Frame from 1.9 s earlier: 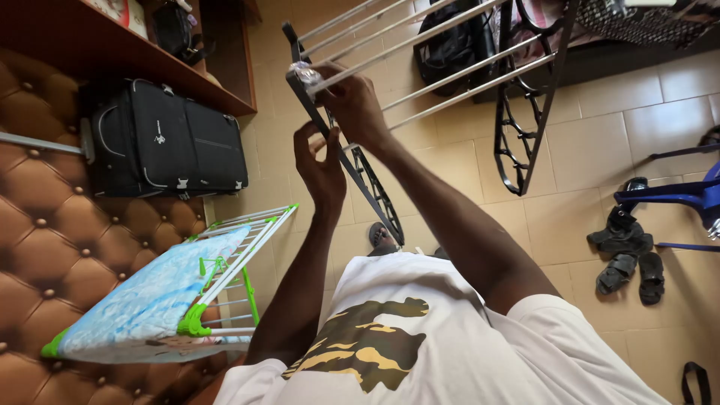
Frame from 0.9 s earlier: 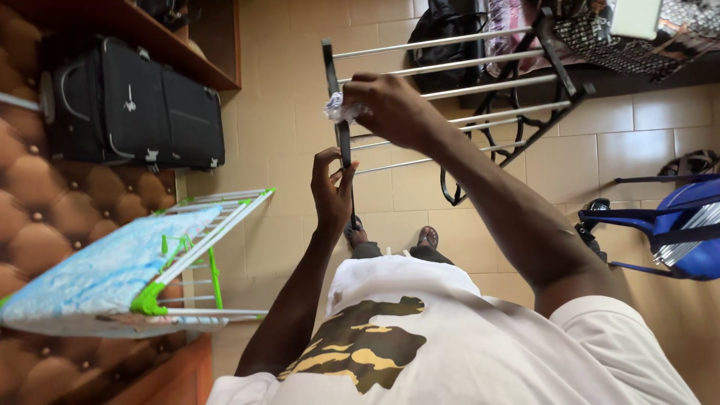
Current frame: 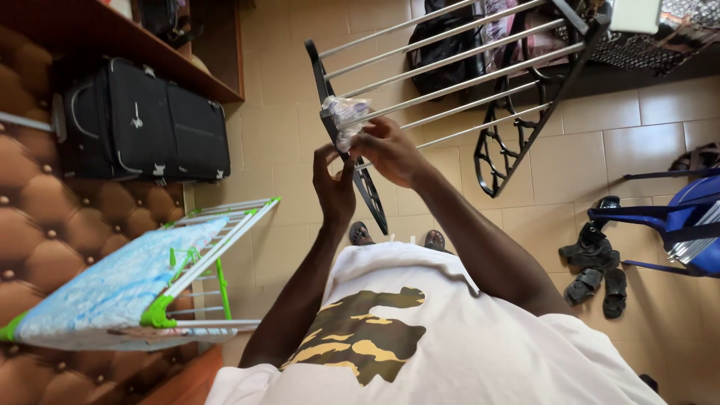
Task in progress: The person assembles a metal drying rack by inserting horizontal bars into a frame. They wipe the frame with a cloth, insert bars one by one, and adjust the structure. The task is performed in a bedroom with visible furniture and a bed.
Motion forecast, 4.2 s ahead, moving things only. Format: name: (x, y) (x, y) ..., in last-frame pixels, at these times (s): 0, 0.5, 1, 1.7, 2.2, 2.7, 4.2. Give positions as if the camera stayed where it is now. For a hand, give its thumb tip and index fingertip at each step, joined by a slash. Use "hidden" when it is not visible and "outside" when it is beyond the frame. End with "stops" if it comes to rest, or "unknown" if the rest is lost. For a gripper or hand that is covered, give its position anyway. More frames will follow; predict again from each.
black-framed rack with silver metal bars: (444, 90) (406, 80) (422, 86) (463, 89) (489, 158) (434, 183) (376, 157)
crumpled white wiping cloth: (345, 118) (349, 132) (339, 109) (477, 117) (500, 128) (477, 126) (450, 143)
left hand: (352, 156)/(342, 145) (340, 149)/(328, 143) (348, 148)/(335, 138) (385, 153)/(373, 146) (451, 182)/(446, 169) (455, 197)/(458, 180) (378, 181)/(380, 166)
right hand: (359, 136)/(351, 125) (349, 134)/(353, 140) (342, 128)/(347, 115) (466, 128)/(471, 113) (492, 135)/(493, 116) (474, 145)/(466, 145) (447, 145)/(445, 139)

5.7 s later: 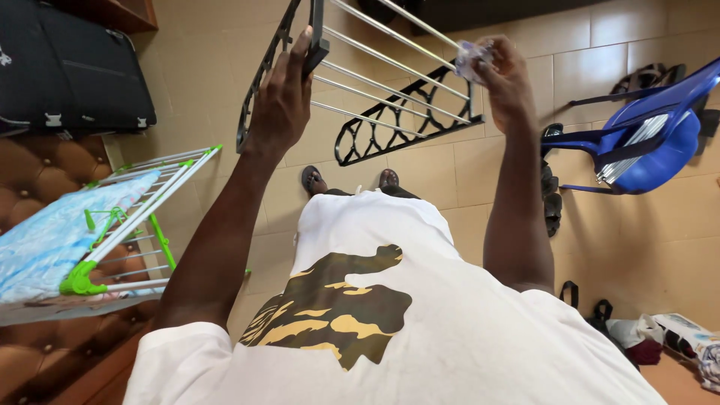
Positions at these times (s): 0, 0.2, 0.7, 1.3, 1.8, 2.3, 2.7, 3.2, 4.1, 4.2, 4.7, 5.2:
black-framed rack with silver metal bars: (366, 79) (383, 88) (366, 96) (347, 68) (308, 72) (270, 65) (323, 41) (365, 29) (452, 60) (456, 57) (399, 43) (307, 35)
crumpled white wiping cloth: (471, 61) (427, 23) (477, 74) (527, 59) (406, 42) (377, 44) (294, 87) (260, 13) (315, 58) (313, 47) (270, 53) (190, 49)
left hand: (310, 74)/(304, 30) (341, 88)/(343, 43) (257, 84)/(245, 48) (247, 79)/(225, 50) (235, 100)/(214, 62) (178, 85)/(142, 55) (216, 58)/(174, 29) (256, 67)/(211, 37) (317, 129)/(290, 103) (322, 129)/(290, 102) (291, 124)/(256, 99) (212, 122)/(174, 97)
right hand: (472, 59)/(475, 49) (422, 32)/(425, 11) (480, 79)/(484, 62) (524, 62)/(532, 46) (413, 30)/(413, 23) (381, 42)/(383, 33) (293, 83)/(298, 71) (253, 6)/(256, 9) (325, 66)/(317, 56) (328, 55)/(319, 45) (288, 60)/(279, 52) (203, 61)/(200, 55)

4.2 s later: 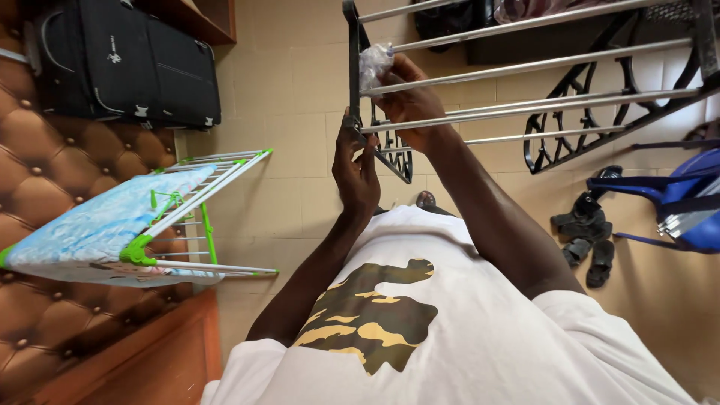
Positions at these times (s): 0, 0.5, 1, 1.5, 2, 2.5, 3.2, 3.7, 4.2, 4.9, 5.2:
black-framed rack with silver metal bars: (512, 84) (457, 67) (371, 54) (304, 43) outside outside outside outside outside outside outside
crumpled white wiping cloth: (375, 65) (335, 68) (267, 60) (216, 60) outside outside outside outside outside outside outside
left hand: (372, 140)/(347, 113) (344, 133)/(317, 107) (276, 124)/(248, 99) (228, 117)/(195, 92) (218, 81)/(188, 58) outside outside outside outside outside outside
right hand: (388, 73)/(381, 64) (350, 75)/(343, 68) (277, 71)/(275, 66) (232, 70)/(232, 67) (268, 9)/(281, 7) outside outside outside outside outside outside

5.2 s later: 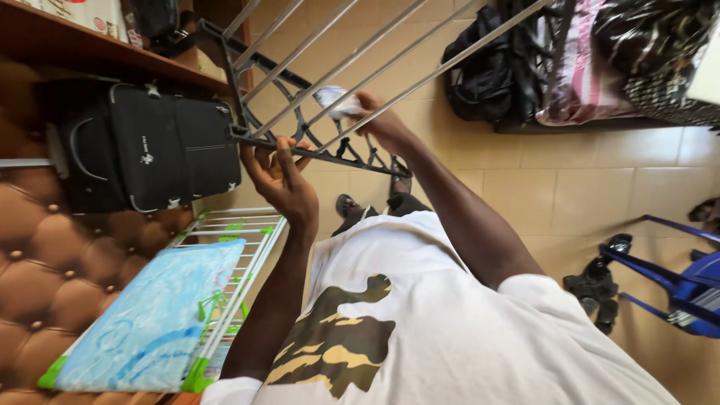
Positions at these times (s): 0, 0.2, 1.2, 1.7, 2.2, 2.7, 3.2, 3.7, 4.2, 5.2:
black-framed rack with silver metal bars: (388, 62) (389, 69) (399, 120) (404, 232) (422, 308) (496, 325) (533, 356) (549, 361) (559, 374) (426, 336)
crumpled white wiping cloth: (336, 101) (460, 83) (465, 107) (382, 252) (404, 307) (478, 287) (528, 279) (523, 346) (570, 314) (510, 261)
left hand: (283, 144)/(253, 128) (291, 150)/(261, 135) (326, 180)/(292, 164) (325, 260)/(295, 247) (374, 331)/(351, 324) (452, 338)/(445, 329) (506, 362)/(513, 354) (502, 378)/(514, 372) (513, 384)/(536, 382) (405, 346)/(412, 337)
right hand: (355, 109)/(349, 104) (457, 97)/(447, 93) (478, 122)/(476, 107) (399, 257)/(396, 251) (419, 318)/(421, 306) (484, 288)/(479, 281) (536, 285)/(536, 282) (531, 355)/(531, 350) (572, 317)/(577, 312) (523, 289)/(533, 267)

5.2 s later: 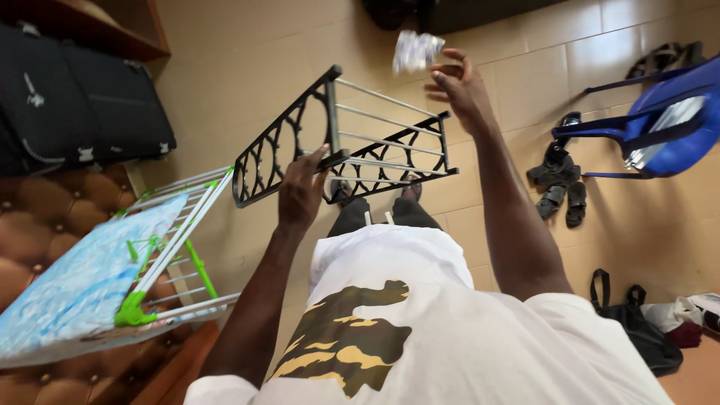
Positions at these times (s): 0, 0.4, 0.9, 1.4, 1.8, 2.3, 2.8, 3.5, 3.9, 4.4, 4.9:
black-framed rack with silver metal bars: (343, 146) (309, 150) (352, 121) (536, 114) (602, 121) (531, 91) (469, 73) (378, 84) (387, 90) (475, 94) (597, 77)
crumpled white wiping cloth: (416, 52) (368, 57) (368, 57) (368, 57) (368, 57) (368, 57) (368, 57) (368, 57) (368, 57) hidden hidden
left hand: (327, 171)/(324, 145) (324, 174)/(321, 145) (355, 130)/(348, 87) (477, 102)/(485, 85) (543, 93)/(556, 75) (479, 98)/(480, 80) (382, 117)/(383, 102) (332, 126)/(333, 97) (467, 135)/(469, 122) (541, 157)/(544, 141) (640, 152)/(637, 141)
right hand: (435, 74)/(443, 57) (369, 131)/(364, 128) (380, 125)/(382, 119) (484, 108)/(487, 99) (543, 107)/(545, 90) (513, 119)/(520, 95) (552, 76)/(612, 30) (478, 89)/(489, 71) (481, 134)/(496, 113) (552, 154)/(576, 139) (667, 150)/(695, 142)

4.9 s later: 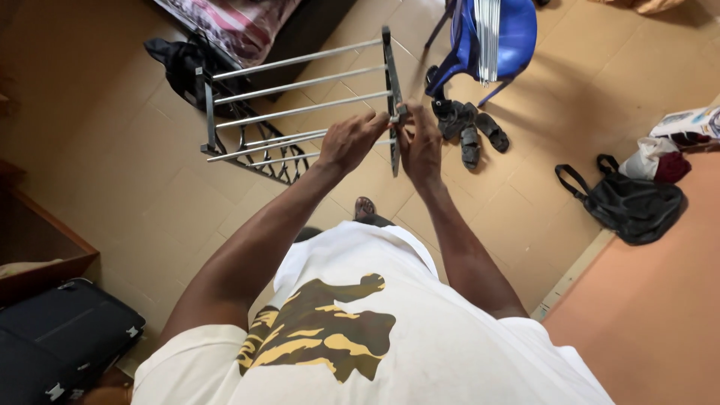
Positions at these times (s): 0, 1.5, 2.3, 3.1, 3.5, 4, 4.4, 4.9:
black-framed rack with silver metal bars: (302, 113) outside outside outside outside outside outside outside
left hand: (387, 131)/(382, 123) outside outside outside outside outside outside outside
right hand: (394, 120)/(402, 105) outside outside outside outside outside outside outside

